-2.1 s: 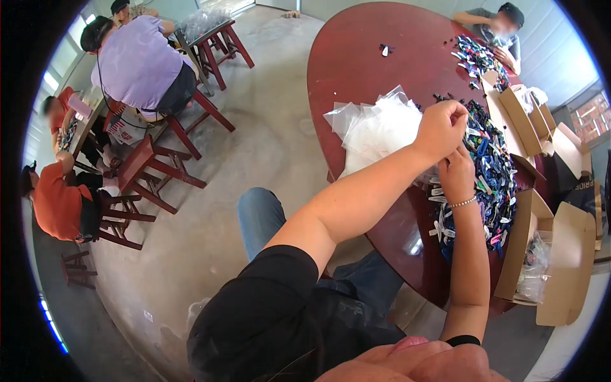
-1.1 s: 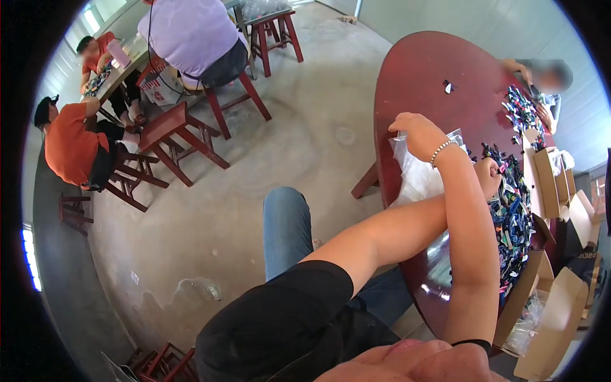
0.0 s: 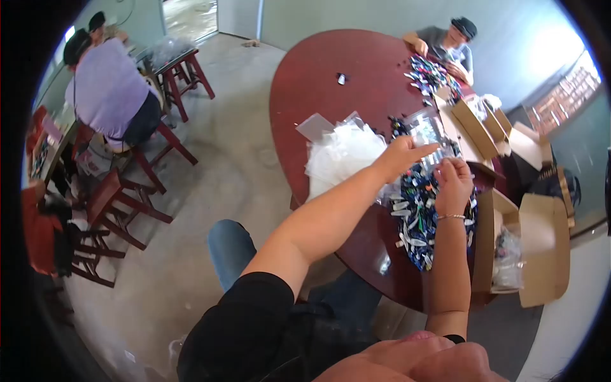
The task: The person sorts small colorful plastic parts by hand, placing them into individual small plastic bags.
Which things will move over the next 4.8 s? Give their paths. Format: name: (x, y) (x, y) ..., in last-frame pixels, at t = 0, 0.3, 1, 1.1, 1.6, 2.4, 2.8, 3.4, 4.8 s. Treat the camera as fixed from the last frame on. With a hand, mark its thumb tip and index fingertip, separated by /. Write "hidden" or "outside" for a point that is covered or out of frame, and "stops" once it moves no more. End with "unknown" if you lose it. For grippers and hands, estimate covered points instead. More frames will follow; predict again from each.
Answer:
small clear plastic bag: (429, 134) (436, 165) (449, 194) (448, 196) (444, 190) (441, 178) (452, 181) (437, 219) (451, 199)
left hand: (430, 149)/(430, 153) (438, 171)/(438, 179) (438, 194)/(438, 192) (439, 192)/(440, 189) (437, 185)/(441, 182) (427, 170)/(444, 164) (434, 179)/(453, 168) (435, 236)/(443, 233) (431, 224)/(447, 214)
right hand: (447, 161)/(448, 159) (453, 186)/(463, 177) (460, 203)/(462, 199) (463, 205)/(466, 199) (459, 199)/(460, 189) (456, 202)/(452, 189) (463, 195)/(461, 187) (455, 235)/(458, 233) (443, 215)/(449, 219)

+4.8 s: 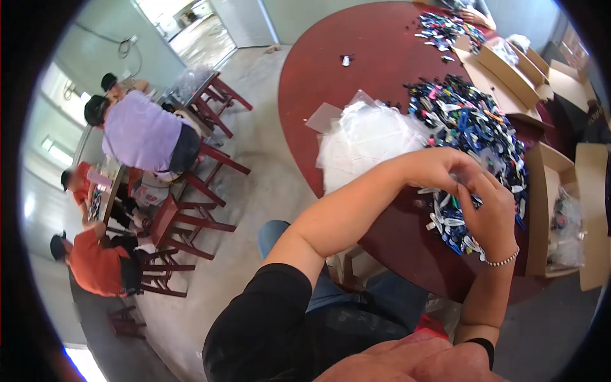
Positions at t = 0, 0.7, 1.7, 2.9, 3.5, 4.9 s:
small clear plastic bag: (480, 165) (472, 143) (473, 142) (471, 141) (471, 141) (477, 162)
small dark plastic clips: hidden hidden (505, 166) (530, 177) (508, 187) (488, 161)
left hand: (457, 200)/(478, 185) (462, 179)/(475, 164) (464, 177)/(474, 164) (466, 174)/(473, 164) (468, 173)/(474, 164) (468, 196)/(478, 182)
right hand: (466, 188)/(475, 192) (531, 176)/(535, 171) (515, 162)/(508, 157) (538, 167)/(530, 169) (505, 196)/(510, 184) (487, 167)/(488, 155)

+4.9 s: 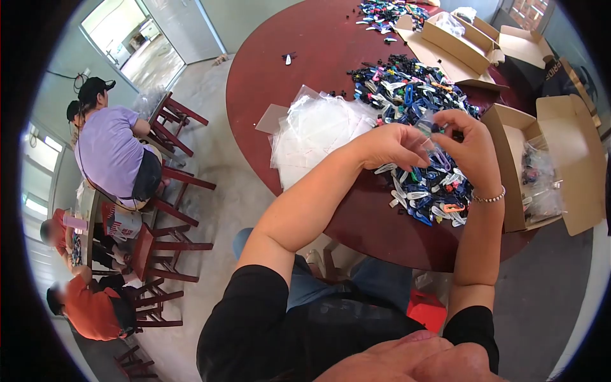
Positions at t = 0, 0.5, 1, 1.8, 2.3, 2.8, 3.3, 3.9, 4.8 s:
small clear plastic bag: (427, 132) (429, 126) (419, 109) (405, 100) (408, 101) (410, 104) (411, 106) (410, 105) (427, 120)
dark blue plastic clip: hidden hidden hidden hidden hidden hidden hidden (477, 137) (489, 128)
left hand: (424, 166)/(433, 151) (426, 164)/(435, 151) (422, 142)/(430, 134) (415, 130)/(420, 122) (418, 131)/(423, 125) unknown
right hand: (437, 134)/(436, 122) (446, 101)/(438, 87) (466, 127)/(463, 121) (452, 150)/(457, 141) (456, 141)/(458, 139) (464, 135)/(466, 135) (459, 131)/(462, 132) (468, 153)/(475, 141) (481, 130)/(484, 124)

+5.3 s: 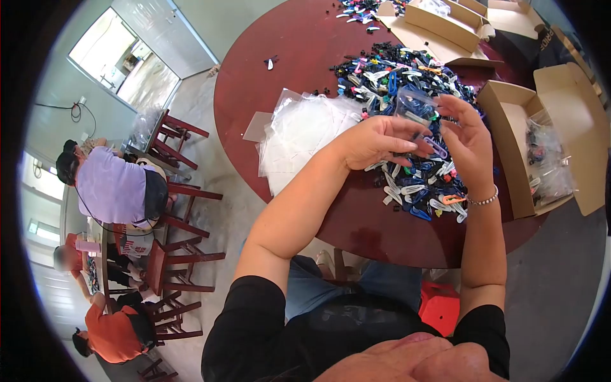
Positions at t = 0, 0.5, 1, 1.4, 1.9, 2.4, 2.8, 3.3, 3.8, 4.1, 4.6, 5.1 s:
small clear plastic bag: (416, 108) (490, 98) (550, 182) (543, 160) (548, 177) stops
small clear plastic bag: hidden hidden hidden hidden (339, 144) (342, 147) (403, 117) (406, 106) (411, 111) (404, 114) (405, 119) (410, 122)
left hand: (414, 145)/(428, 132) (412, 135)/(420, 118) (417, 148)/(428, 134) (402, 113)/(407, 113) (328, 71)/(333, 74) (340, 74)/(345, 77) (387, 96)/(401, 104) (391, 115)/(391, 91) (398, 122)/(400, 104) (395, 116)/(395, 117) (400, 129)/(397, 130) (408, 143)/(406, 142)
right hand: (442, 122)/(442, 99) (507, 107)/(507, 98) (552, 185)/(559, 179) (520, 160)/(528, 145) (352, 144)/(342, 133) (365, 147)/(360, 144) (442, 110)/(441, 105) (446, 119)/(437, 101) (422, 123)/(426, 123) (415, 127)/(415, 123) (421, 123)/(424, 101) (428, 122)/(425, 111)

